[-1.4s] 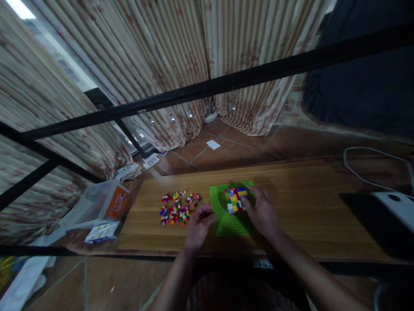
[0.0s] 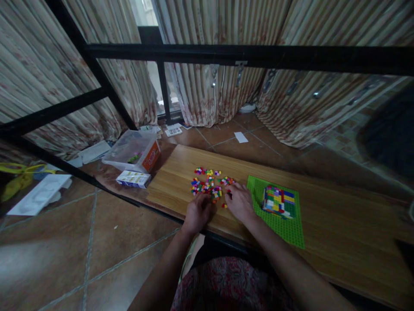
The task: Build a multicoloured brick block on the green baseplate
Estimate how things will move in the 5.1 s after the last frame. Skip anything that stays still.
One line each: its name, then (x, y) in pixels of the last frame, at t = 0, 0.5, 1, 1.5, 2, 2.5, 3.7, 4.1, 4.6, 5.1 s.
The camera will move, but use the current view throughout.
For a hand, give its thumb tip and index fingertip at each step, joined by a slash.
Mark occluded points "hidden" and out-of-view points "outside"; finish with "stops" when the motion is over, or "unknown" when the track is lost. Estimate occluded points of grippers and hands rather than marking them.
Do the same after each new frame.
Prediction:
left hand: (209, 205)/(212, 200) (209, 205)/(213, 200) (216, 204)/(215, 198) (229, 234)/(225, 245) (211, 207)/(210, 212) (211, 201)/(209, 199) (206, 176)/(208, 175) (218, 186)/(219, 186) (230, 221)/(226, 219) (216, 197)/(215, 194)
right hand: (227, 193)/(224, 191) (222, 193)/(219, 193) (224, 199)/(219, 201) (229, 233)/(226, 242) (240, 211)/(235, 212) (222, 197)/(219, 196) (219, 181)/(218, 174) (221, 184)/(218, 183) (229, 215)/(225, 221) (274, 228)/(269, 229)

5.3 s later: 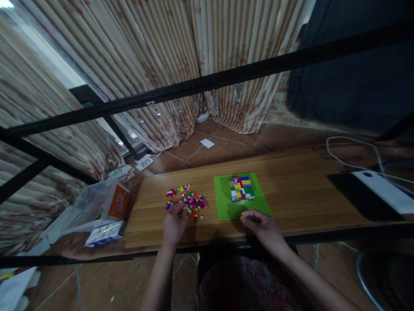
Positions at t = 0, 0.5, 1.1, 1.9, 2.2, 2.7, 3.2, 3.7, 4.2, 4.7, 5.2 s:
small yellow brick: (243, 217) (238, 211) (241, 203) (232, 195) (232, 195) (233, 194) (237, 195) (237, 195) (236, 194) (238, 201) (238, 201)
left hand: (186, 209)/(187, 206) (186, 207)/(189, 203) (207, 209)/(207, 206) (230, 197)/(233, 199) (231, 198)/(233, 199) (231, 199)/(234, 200) (234, 198)/(236, 198) (232, 197)/(233, 197) (232, 200)/(235, 198) (230, 203)/(231, 195) (197, 234)/(194, 222)
right hand: (241, 218)/(241, 217) (238, 212)/(235, 210) (242, 203)/(238, 203) (235, 196)/(232, 197) (237, 198)/(232, 196) (240, 200)/(232, 195) (241, 198)/(235, 192) (242, 198)/(235, 191) (241, 196)/(234, 193) (247, 189)/(241, 187) (223, 189)/(224, 184)

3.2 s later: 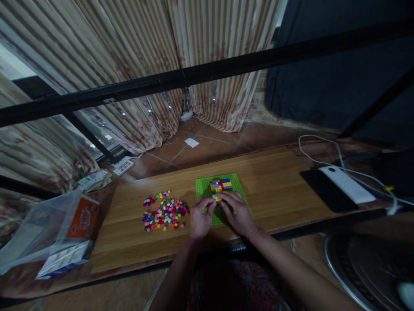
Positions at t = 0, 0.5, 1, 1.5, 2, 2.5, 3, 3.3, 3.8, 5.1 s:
left hand: (215, 203)/(217, 203) (214, 202)/(215, 202) (214, 205)/(217, 202) (212, 209)/(212, 199) (176, 247)/(174, 234) (185, 230)/(160, 218) (178, 217)/(153, 207) (166, 212)/(146, 203) (151, 203)/(155, 193) (127, 222)/(129, 217)
right hand: (222, 203)/(216, 197) (223, 203)/(216, 196) (222, 201)/(215, 198) (227, 194)/(221, 192) (205, 193)/(206, 188) (192, 216)/(185, 208) (179, 213)/(172, 205) (172, 200)/(167, 198) (166, 200)/(156, 199) (162, 206)/(158, 207)

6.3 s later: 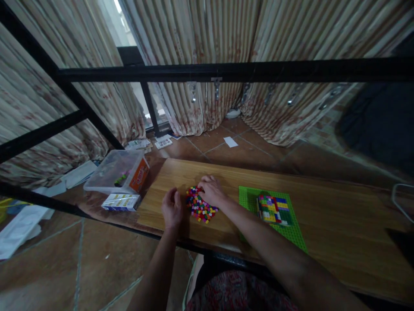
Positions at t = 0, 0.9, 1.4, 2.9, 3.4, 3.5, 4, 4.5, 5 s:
small red brick: (201, 190) (264, 215) (300, 198) (278, 200) (284, 199) stops
right hand: (200, 193)/(199, 191) (262, 218)/(256, 212) (300, 201)/(294, 197) (282, 203)/(282, 199) (219, 223)/(214, 224) (209, 222)/(206, 224) (203, 217)/(203, 218) (206, 214)/(206, 215) (214, 208)/(213, 209)

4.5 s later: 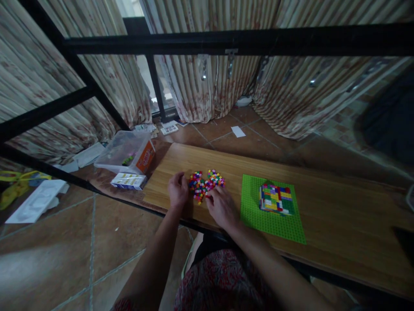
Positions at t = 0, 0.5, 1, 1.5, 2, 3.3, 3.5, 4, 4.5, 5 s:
small red brick: hidden hidden (220, 190) (217, 185) (313, 195) (289, 185) (290, 185) (291, 185) (289, 185) (286, 189)
right hand: (208, 198)/(207, 199) (216, 192)/(215, 194) (218, 190)/(215, 189) (218, 186)/(212, 183) (311, 196)/(305, 191) (291, 187)/(284, 184) (291, 187)/(284, 185) (292, 187)/(284, 187) (290, 189)/(284, 188) (308, 187)/(302, 184)

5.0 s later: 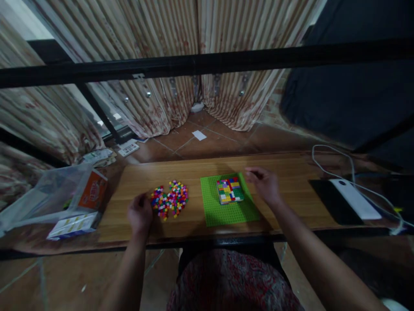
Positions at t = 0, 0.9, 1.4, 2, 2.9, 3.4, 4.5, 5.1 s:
small red brick: hidden (184, 207) (207, 201) (240, 179) (239, 177) (238, 178) (235, 180) (235, 180)
right hand: (247, 173)/(245, 171) (184, 209)/(182, 212) (207, 203)/(204, 204) (241, 180)/(238, 181) (239, 177)/(238, 177) (239, 177)/(237, 178) (198, 213)/(192, 214) (186, 199)/(182, 200)

